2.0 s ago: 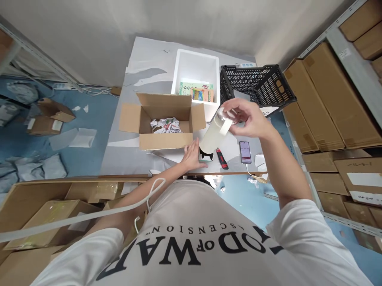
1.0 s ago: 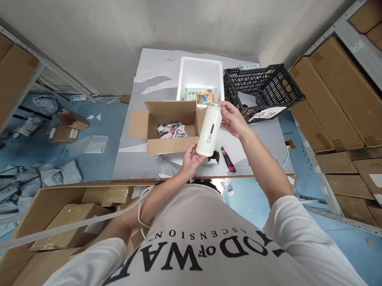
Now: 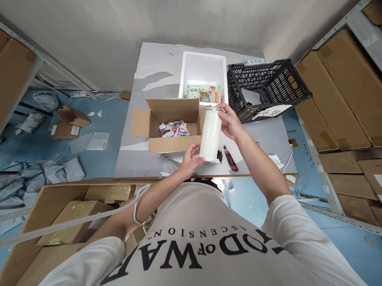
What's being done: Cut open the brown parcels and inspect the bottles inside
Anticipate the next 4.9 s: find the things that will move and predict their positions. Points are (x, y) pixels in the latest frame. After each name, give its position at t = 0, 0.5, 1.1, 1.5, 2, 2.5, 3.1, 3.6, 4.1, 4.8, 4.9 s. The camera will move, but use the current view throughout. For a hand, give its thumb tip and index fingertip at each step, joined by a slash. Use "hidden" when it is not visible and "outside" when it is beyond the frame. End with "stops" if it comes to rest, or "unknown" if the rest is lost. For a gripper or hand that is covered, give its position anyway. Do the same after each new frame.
cream white bottle: (211, 134) (211, 134) (209, 132) (215, 131) (227, 143) (223, 146) (219, 152) (218, 153) (217, 155) hidden hidden
left hand: (205, 158)/(201, 147) (200, 156)/(201, 148) (203, 151)/(202, 147) (197, 144)/(210, 148) (211, 165)/(211, 160) (211, 164)/(210, 162) (210, 162)/(209, 162) (207, 160)/(208, 160) (209, 165)/(214, 157) (213, 157)/(214, 154) (213, 159)/(213, 155)
right hand: (219, 113)/(217, 110) (230, 113)/(221, 109) (227, 114)/(220, 107) (228, 116)/(227, 107) (237, 133)/(239, 124) (230, 153)/(233, 139) (222, 159)/(220, 150) (218, 158)/(212, 157) (220, 164)/(222, 154) (215, 165)/(212, 156) (214, 165)/(211, 157)

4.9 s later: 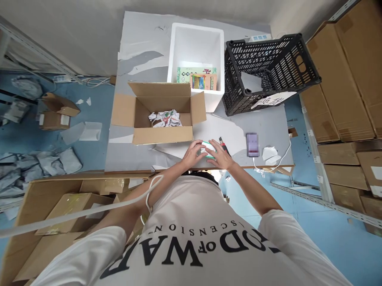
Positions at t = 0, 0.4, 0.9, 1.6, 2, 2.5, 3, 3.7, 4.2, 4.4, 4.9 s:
green and white bottle box: (208, 149) (215, 142) (266, 74) (253, 81) (249, 84) stops
crumpled packing paper: (165, 119) (165, 119) (165, 119) (165, 119) (165, 119) (165, 119) (168, 126) (169, 121) (208, 155) (202, 153) (199, 162)
left hand: (206, 153)/(206, 148) (202, 160)/(203, 150) (188, 164)/(189, 162) (187, 161)/(187, 160) (175, 156)/(174, 157) (151, 131)/(150, 131) (162, 136)/(164, 115) (161, 116)/(162, 113) (204, 160)/(205, 149) (201, 156)/(198, 147) (156, 143)/(150, 137)
right hand: (207, 160)/(204, 151) (221, 146)/(220, 138) (269, 67)/(280, 61) (248, 82)/(256, 76) (246, 83)/(249, 85) (198, 116)/(192, 104) (180, 133)/(166, 119) (172, 115)/(167, 114) (218, 155)/(207, 151) (209, 155)/(203, 144) (195, 138)/(196, 127)

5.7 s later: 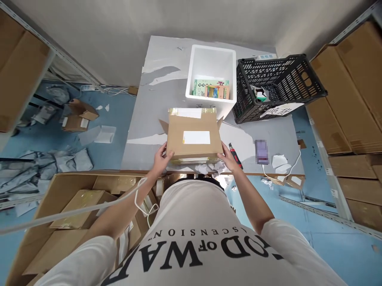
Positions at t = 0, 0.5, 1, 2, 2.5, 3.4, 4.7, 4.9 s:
large brown cardboard box: (192, 138) (196, 135) (200, 138) (195, 139) (195, 141) (201, 139) stops
red and black utility knife: (235, 156) (235, 156) (222, 150) (184, 132) (188, 137) (251, 144) (238, 167) (239, 169)
left hand: (173, 153)/(167, 142) (180, 153)/(173, 142) (186, 139)/(174, 131) (193, 157)/(195, 149) (194, 157)/(197, 151) (196, 158)/(196, 150) (205, 160)/(199, 135) unknown
right hand: (216, 154)/(218, 139) (217, 153)/(217, 144) (223, 134)/(220, 140) (198, 137)/(188, 132) (200, 140)/(186, 138) (255, 151)/(247, 142) (241, 171)/(237, 161) (243, 174)/(238, 163)

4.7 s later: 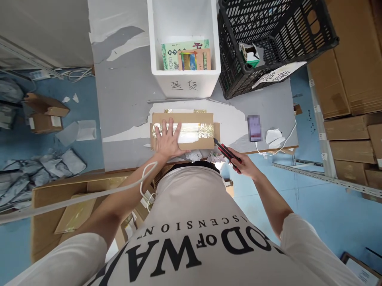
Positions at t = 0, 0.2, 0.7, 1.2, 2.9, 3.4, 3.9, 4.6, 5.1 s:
large brown cardboard box: (183, 132) (183, 132) (183, 132) (183, 132) (200, 161) (263, 209) (232, 176) hidden hidden
crumpled packing paper: (206, 156) (206, 156) (206, 156) (206, 156) (206, 156) (206, 156) (206, 156) (206, 160) (224, 175)
red and black utility knife: (227, 154) (229, 156) (232, 143) (221, 141) (234, 135) stops
right hand: (231, 159)/(227, 147) (232, 162)/(228, 149) (232, 149)/(232, 145) (220, 146)/(220, 143) (235, 191)/(236, 167) (284, 237)/(277, 231) (250, 196)/(251, 193) (207, 166)/(213, 154) (228, 190)/(240, 179)

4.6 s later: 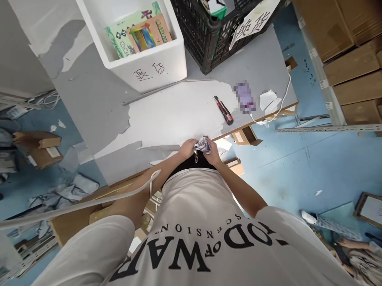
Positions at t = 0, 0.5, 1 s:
crumpled packing paper: (202, 146) (224, 155) hidden
left hand: (198, 149)/(201, 144) (216, 160)/(221, 145) (166, 148)/(154, 135)
right hand: (204, 152)/(207, 138) (231, 169)/(242, 155) (189, 129)/(191, 112)

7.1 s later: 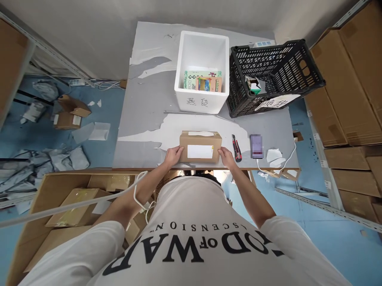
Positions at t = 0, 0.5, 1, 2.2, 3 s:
left hand: (183, 149)/(183, 154) (181, 144)/(181, 152) (182, 151)/(183, 153) (182, 143)/(182, 146) (182, 149)/(183, 148)

